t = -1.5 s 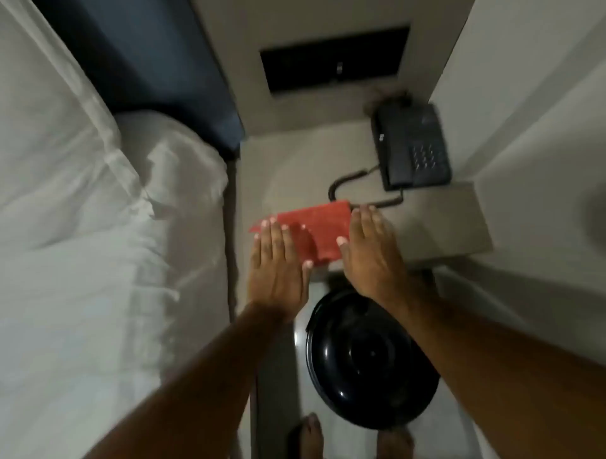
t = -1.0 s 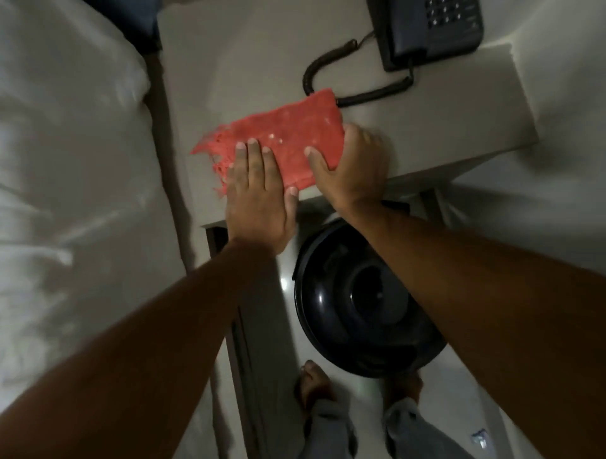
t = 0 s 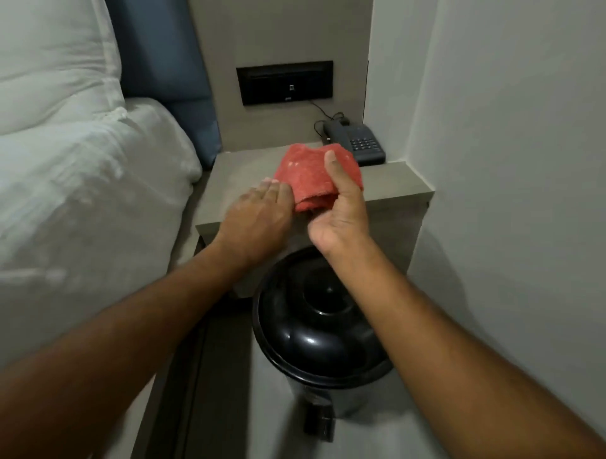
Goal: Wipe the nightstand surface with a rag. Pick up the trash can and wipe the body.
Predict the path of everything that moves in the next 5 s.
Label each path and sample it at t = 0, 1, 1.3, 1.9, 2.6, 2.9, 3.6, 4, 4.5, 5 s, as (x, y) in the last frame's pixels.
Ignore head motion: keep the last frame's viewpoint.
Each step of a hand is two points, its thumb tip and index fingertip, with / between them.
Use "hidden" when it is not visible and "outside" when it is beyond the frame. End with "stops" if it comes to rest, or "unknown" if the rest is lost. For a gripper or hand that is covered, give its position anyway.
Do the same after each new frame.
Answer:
red cloth rag: (315, 176) (511, 383) (437, 323) (431, 390) (422, 431) (394, 355) (412, 355) (426, 321) (435, 294) (415, 363)
black pedal trash can: (325, 331) (343, 358) (334, 352) (331, 352) (319, 375) (333, 376) (343, 361) (369, 362) (385, 349) (346, 345)
left hand: (280, 213)/(277, 197) (350, 321)/(326, 291) (343, 306)/(312, 279) (318, 316)/(300, 295) (329, 342)/(305, 289) (333, 332)/(339, 297) (358, 333)/(344, 279) (329, 379)/(358, 277) (302, 381)/(356, 307) (315, 357)/(318, 269)
right hand: (319, 157)/(318, 162) (556, 381)/(514, 357) (421, 328)/(416, 304) (406, 339)/(408, 345) (374, 431)/(405, 384) (361, 317)/(373, 299) (384, 342)/(398, 317) (410, 301)/(393, 316) (432, 296)/(418, 296) (382, 370)/(400, 330)

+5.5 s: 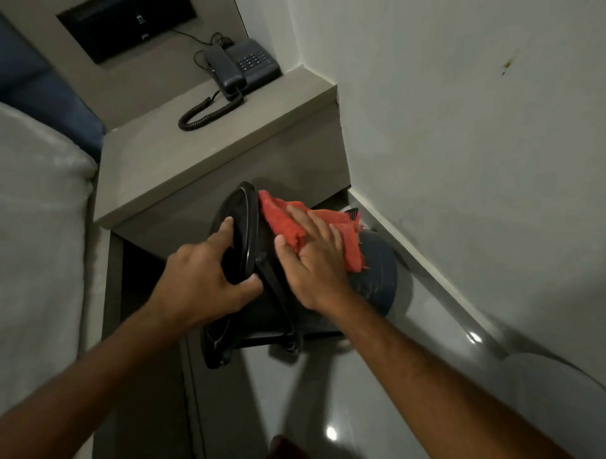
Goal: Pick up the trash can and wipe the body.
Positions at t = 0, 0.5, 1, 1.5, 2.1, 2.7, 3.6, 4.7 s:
red cloth rag: (315, 230) (333, 227) (361, 268) (325, 293) (317, 224) (295, 305) (324, 240) (342, 303)
black pedal trash can: (294, 276) (292, 276) (287, 275) (272, 270) (264, 267) (250, 272) (263, 267) (246, 280)
left hand: (262, 276)/(228, 204) (259, 294)/(234, 200) (284, 268)/(259, 183) (234, 247)/(206, 185) (258, 248)/(221, 187) (233, 245)/(197, 193) (258, 238)/(224, 180) (277, 232)/(237, 215)
right hand: (281, 235)/(281, 207) (308, 210)/(299, 219) (345, 257)/(341, 242) (295, 319)/(298, 280) (313, 218)/(298, 210) (257, 331)/(274, 287) (295, 245)/(289, 215) (310, 313)/(335, 290)

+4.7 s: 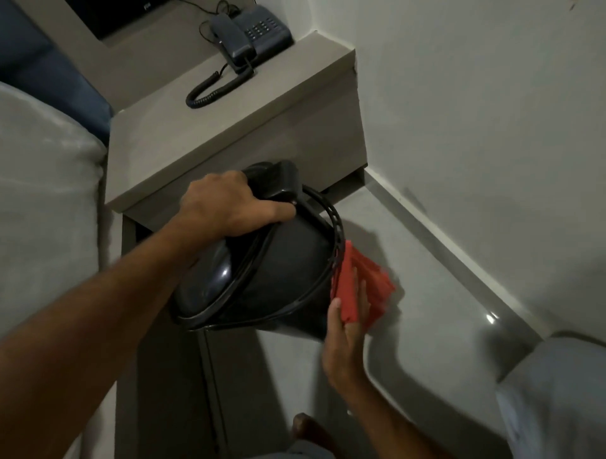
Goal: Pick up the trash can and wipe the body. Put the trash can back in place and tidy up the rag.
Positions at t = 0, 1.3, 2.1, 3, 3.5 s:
red cloth rag: (363, 286) (384, 288) (369, 268) (298, 178) (230, 93)
black pedal trash can: (265, 260) (267, 255) (306, 237) (274, 222) (230, 202)
left hand: (295, 209)/(251, 194) (295, 242)/(252, 201) (297, 200)/(289, 176) (306, 186)/(264, 201) (147, 105)/(218, 133)
right hand: (330, 295)/(355, 272) (415, 270)/(378, 273) (363, 259)/(366, 248) unknown

